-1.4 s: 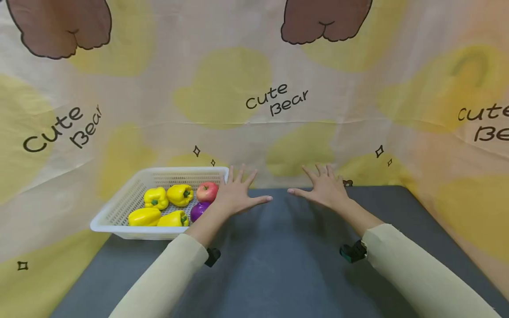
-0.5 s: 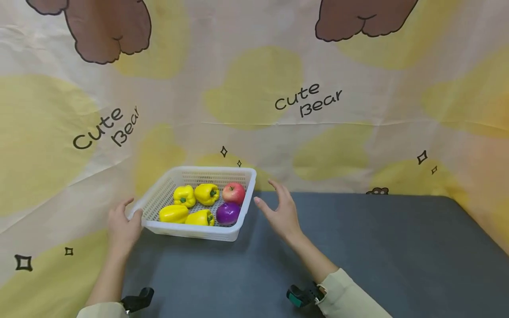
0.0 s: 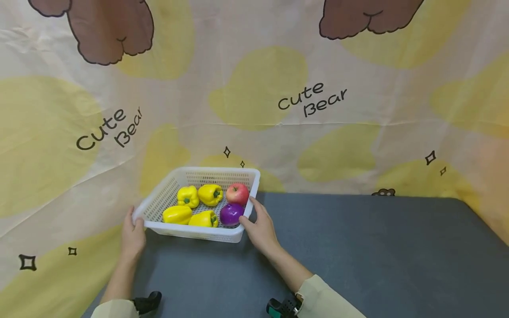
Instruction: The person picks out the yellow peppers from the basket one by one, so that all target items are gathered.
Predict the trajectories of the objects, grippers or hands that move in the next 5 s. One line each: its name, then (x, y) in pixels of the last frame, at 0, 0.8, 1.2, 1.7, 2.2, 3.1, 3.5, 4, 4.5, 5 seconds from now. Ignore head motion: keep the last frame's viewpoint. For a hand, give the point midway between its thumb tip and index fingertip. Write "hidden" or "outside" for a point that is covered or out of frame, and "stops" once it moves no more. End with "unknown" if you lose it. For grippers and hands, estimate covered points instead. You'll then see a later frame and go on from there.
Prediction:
white plastic basket: (200, 203) (227, 207) (248, 208) (290, 208) (319, 204) (327, 204) stops
left hand: (130, 212) (158, 214) (186, 211) (228, 205) (257, 200) (265, 200) stops
right hand: (243, 207) (274, 210) (304, 209) (351, 208) (385, 205) (393, 204) (393, 204) (391, 204) (347, 179) (322, 197)

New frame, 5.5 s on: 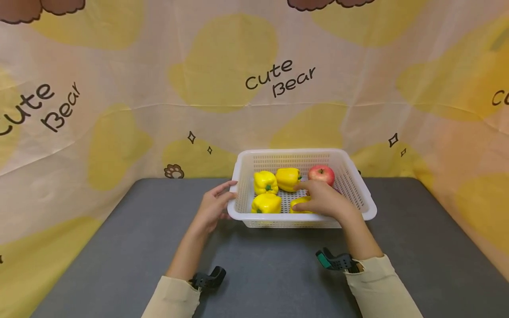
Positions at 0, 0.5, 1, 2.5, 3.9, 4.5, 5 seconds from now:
yellow bell pepper: (301, 206) (299, 206) (297, 205) (285, 205) (286, 199) (280, 201) (276, 198)
right hand: (290, 199) (293, 203) (292, 203) (284, 202) (285, 193) (280, 199) (275, 197)

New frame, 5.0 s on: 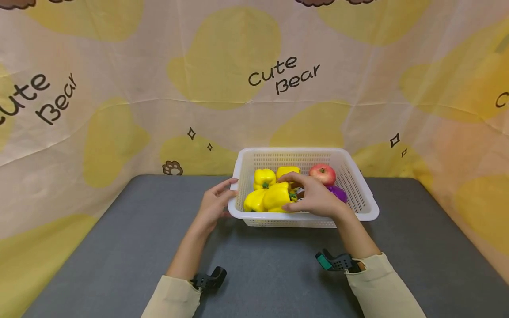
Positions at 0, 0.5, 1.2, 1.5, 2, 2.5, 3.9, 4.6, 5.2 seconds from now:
yellow bell pepper: (278, 197) (277, 197) (276, 196) (276, 195) (277, 196) (283, 190) (373, 164) (393, 169) (389, 180)
right hand: (277, 196) (276, 195) (273, 194) (273, 191) (273, 192) (279, 183) (376, 155) (392, 164) (387, 173)

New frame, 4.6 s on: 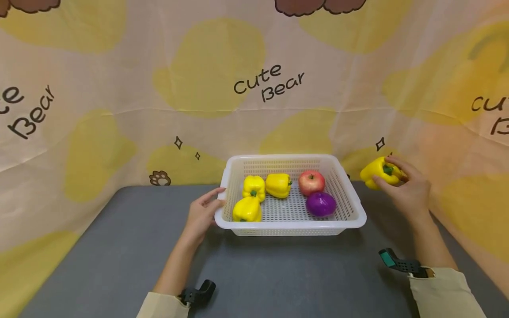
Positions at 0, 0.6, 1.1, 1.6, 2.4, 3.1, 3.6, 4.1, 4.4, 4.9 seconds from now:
yellow bell pepper: (379, 173) (378, 184) (373, 194) (367, 190) (369, 187) (367, 180) stops
right hand: (379, 168) (374, 177) (368, 186) (361, 187) (364, 185) (362, 178) (364, 175) (384, 164) (386, 146) (336, 138)

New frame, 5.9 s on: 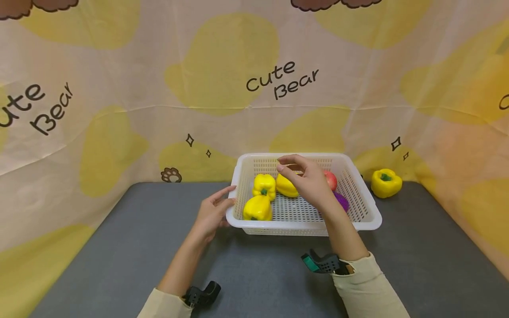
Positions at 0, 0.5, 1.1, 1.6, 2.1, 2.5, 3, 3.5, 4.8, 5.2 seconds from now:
right hand: (275, 165) (261, 180) (254, 200) (253, 207) (254, 208) (255, 202) (254, 196) (252, 199) (247, 204) (247, 206)

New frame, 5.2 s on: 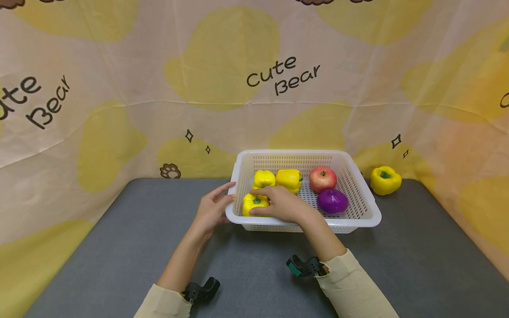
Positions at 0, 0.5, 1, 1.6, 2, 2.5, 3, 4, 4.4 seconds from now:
yellow bell pepper: (256, 205) (258, 203) (259, 203) (259, 203) (260, 202) (266, 194) (295, 181) (401, 158) (431, 166)
right hand: (247, 203) (248, 200) (249, 200) (249, 198) (251, 197) (256, 190) (288, 174) (405, 148) (431, 153)

